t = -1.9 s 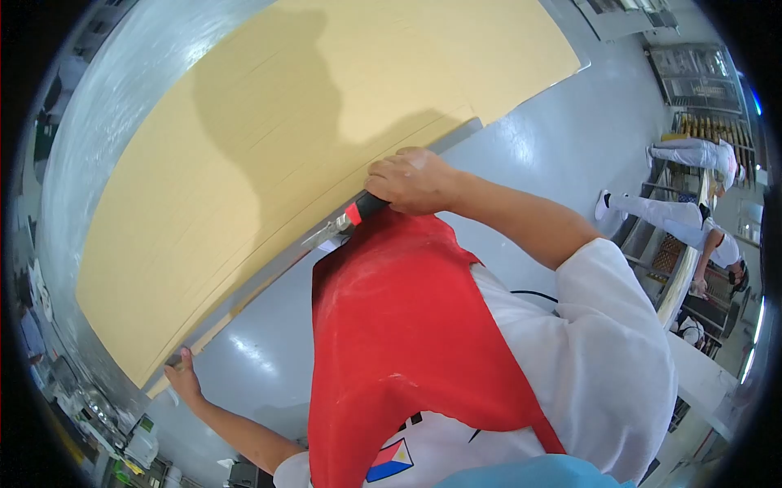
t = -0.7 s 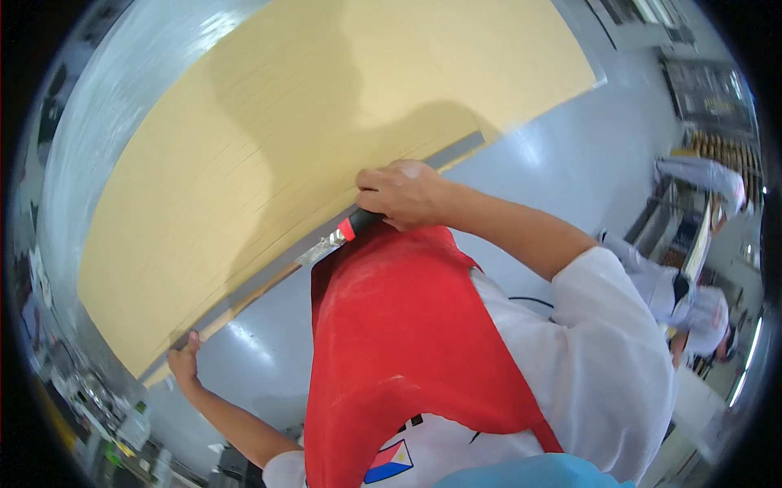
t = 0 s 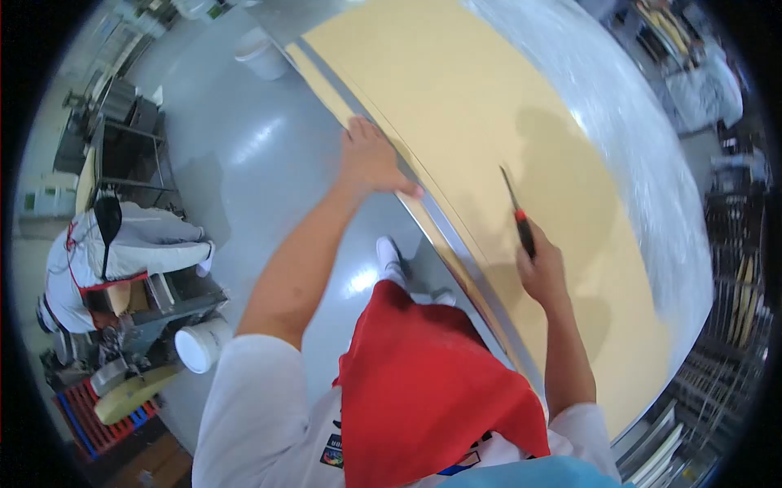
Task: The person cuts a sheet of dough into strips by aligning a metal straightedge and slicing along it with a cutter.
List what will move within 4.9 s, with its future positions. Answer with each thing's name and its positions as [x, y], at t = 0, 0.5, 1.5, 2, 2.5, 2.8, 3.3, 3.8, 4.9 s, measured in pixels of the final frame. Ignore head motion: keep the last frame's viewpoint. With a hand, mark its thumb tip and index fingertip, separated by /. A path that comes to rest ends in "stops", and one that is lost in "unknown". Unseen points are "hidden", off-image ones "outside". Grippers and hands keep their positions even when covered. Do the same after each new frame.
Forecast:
long metal straightedge: [423, 199] [386, 148] [398, 164] [415, 178] [433, 245] [436, 250] [463, 284] [490, 328] [495, 331]
red and black cutter: [520, 217] [315, 43] [341, 74] [434, 187] [453, 263] hidden hidden hidden [579, 432]
left hand: [413, 190]/[370, 131] [412, 187]/[367, 126] [415, 189]/[369, 125] [412, 192]/[370, 125] [438, 273]/[402, 203] [442, 276]/[409, 212] [470, 316]/[444, 255] [492, 351]/[473, 306] [498, 353]/[480, 311]
right hand: [518, 247]/[521, 217] [326, 51]/[319, 32] [355, 77]/[346, 77] [455, 215]/[435, 188] [463, 282]/[453, 262] [506, 360]/[495, 333] [532, 387]/[522, 363] [548, 420]/[542, 405] [578, 450]/[581, 433]

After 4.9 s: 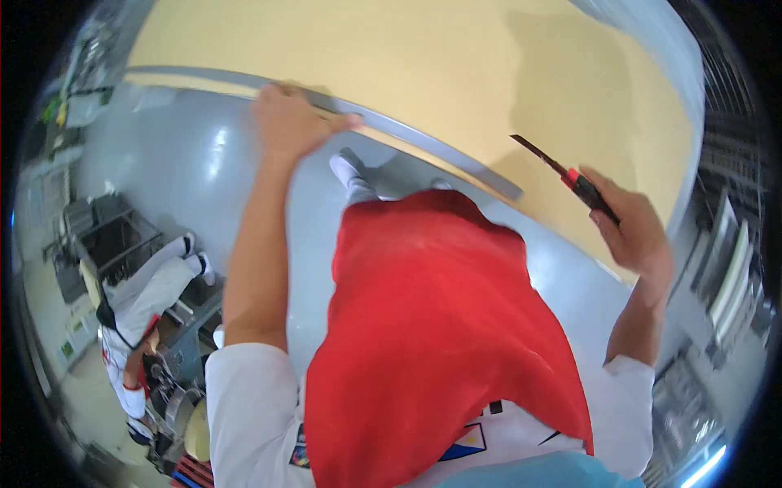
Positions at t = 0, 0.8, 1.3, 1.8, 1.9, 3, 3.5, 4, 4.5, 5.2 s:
long metal straightedge: [324, 101] [216, 69] [212, 71] [213, 72] [214, 72] [219, 70] [274, 91] stops
red and black cutter: [572, 179] [384, 113] [388, 112] [388, 112] [388, 111] [383, 110] [332, 112] [332, 107] [335, 108] [339, 111]
left hand: [353, 123]/[291, 93] [191, 74]/[191, 61] [186, 77]/[180, 68] [185, 77]/[181, 66] [187, 77]/[182, 66] [180, 78]/[182, 70] [171, 78]/[172, 70] stops
right hand: [595, 217]/[576, 180] [395, 130]/[395, 112] [397, 129]/[395, 108] [394, 127]/[395, 110] [394, 127]/[395, 109] [395, 128]/[392, 106] [367, 132]/[371, 123] stops

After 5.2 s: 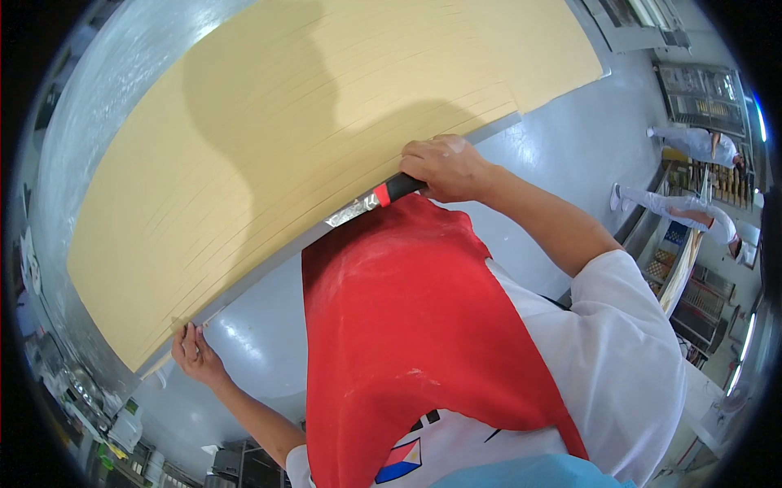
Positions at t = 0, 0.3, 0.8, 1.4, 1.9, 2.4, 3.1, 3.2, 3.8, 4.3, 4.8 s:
long metal straightedge: [312, 234] [310, 236] [239, 286] [229, 291] [207, 303] [195, 325] [178, 333] [179, 329] [179, 321] [176, 331] [190, 321]
red and black cutter: [381, 195] [387, 197] [404, 185] [401, 182] [408, 168] [283, 178] [141, 367] [141, 368] [143, 377] [164, 355] [173, 348]
left hand: [194, 329]/[188, 325] [197, 324]/[188, 324] [196, 323]/[199, 318] [188, 323]/[193, 315] [180, 334]/[187, 326] [180, 335]/[187, 326] [175, 340]/[185, 331] [176, 337]/[187, 328] [180, 327]/[193, 320] [175, 338]/[189, 329] [210, 310]/[220, 298]
right hand: [418, 182]/[414, 173] [420, 182]/[414, 174] [426, 177]/[401, 170] [426, 172]/[400, 168] [427, 175]/[401, 169] [299, 190]/[273, 180] [146, 362]/[134, 363] [146, 363]/[135, 364] [141, 371]/[139, 372] [163, 349]/[157, 354] [173, 338]/[167, 345]

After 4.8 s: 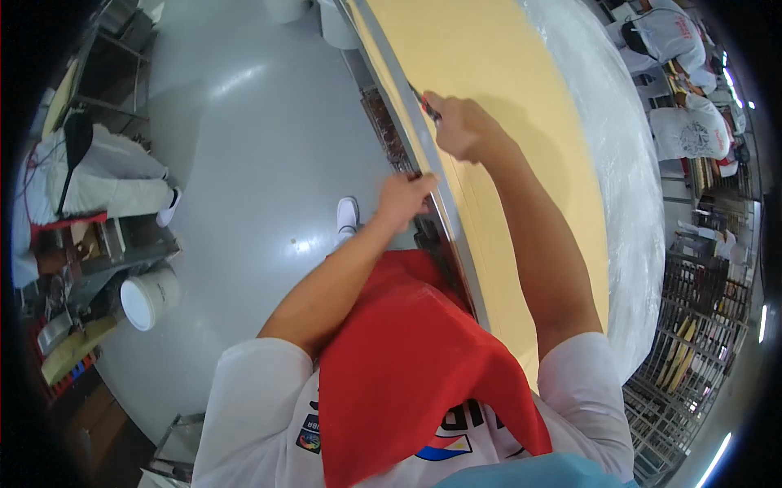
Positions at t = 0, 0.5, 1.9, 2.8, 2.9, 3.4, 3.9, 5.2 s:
long metal straightedge: [422, 129] [431, 165] [473, 304] [484, 344] [487, 349] [487, 351] [484, 332] [480, 340]
red and black cutter: [425, 105] [454, 181] [503, 371] [515, 437] [514, 437] [518, 454] [513, 415] [505, 444]
left hand: [435, 174]/[432, 182] [446, 203]/[443, 213] [481, 315]/[478, 313] [494, 331]/[476, 319] [495, 336]/[484, 326] [498, 342]/[485, 330] [490, 327]/[481, 320] [488, 328]/[477, 316]
right hand: [447, 123]/[427, 95] [472, 202]/[454, 172] [512, 388]/[506, 366] [521, 449]/[518, 435] [521, 450]/[517, 436] [518, 464]/[525, 452] [512, 427]/[520, 419] [501, 453]/[507, 447]

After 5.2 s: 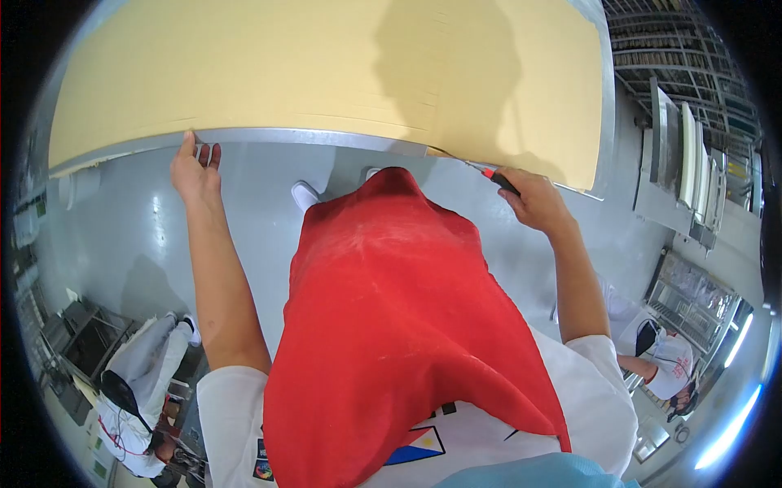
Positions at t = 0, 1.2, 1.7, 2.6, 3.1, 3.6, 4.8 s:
long metal straightedge: [238, 134] [141, 130] [234, 61] outside [129, 20] [101, 52] [91, 68]
red and black cutter: [489, 174] [220, 103] [414, 102] [467, 119] [227, 101] [185, 79] [108, 184]
bunch of dough strips: hidden [245, 100] [239, 115] [126, 137] [149, 126] [137, 145] hidden
left hand: [189, 132]/[191, 137] [190, 136]/[190, 134] [187, 122]/[188, 130] [71, 161]/[69, 165] [71, 151]/[72, 154] [62, 159]/[64, 162] unknown
right hand: [503, 192]/[499, 175] [244, 118]/[246, 97] [420, 121]/[420, 104] [460, 129]/[464, 117] [227, 112]/[223, 101] [189, 90]/[181, 78] [110, 192]/[107, 187]

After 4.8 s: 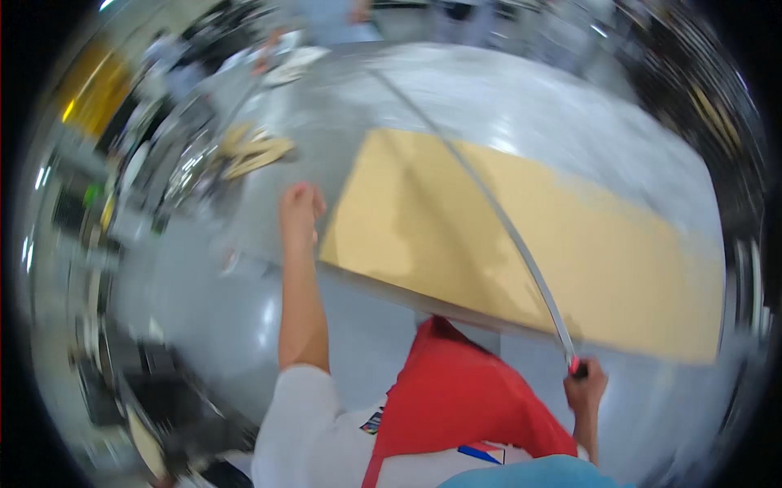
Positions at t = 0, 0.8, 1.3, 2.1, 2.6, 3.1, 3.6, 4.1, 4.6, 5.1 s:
long metal straightedge: [499, 210] [645, 376] [694, 349] [719, 340] [724, 321] [722, 312] [736, 309] [730, 305] [743, 305] [745, 304]
red and black cutter: [575, 366] [641, 435] [680, 431] [723, 369] [726, 338] [727, 310] [728, 295] [730, 287] [734, 281] [736, 280]
left hand: [307, 186]/[311, 185] [635, 297]/[635, 296] [709, 327]/[707, 327] [715, 317]/[714, 317] [722, 301]/[718, 299] [719, 307]/[714, 305] [744, 311]/[740, 311] [733, 336]/[729, 331] [752, 344]/[750, 336] unknown
right hand: [571, 372]/[576, 368] [636, 443]/[643, 438] [674, 434]/[679, 433] [722, 375]/[724, 371] [726, 344]/[728, 340] [728, 316]/[728, 311] [729, 300]/[729, 294] [731, 290]/[730, 285] [735, 284]/[735, 279] [736, 283]/[736, 278]

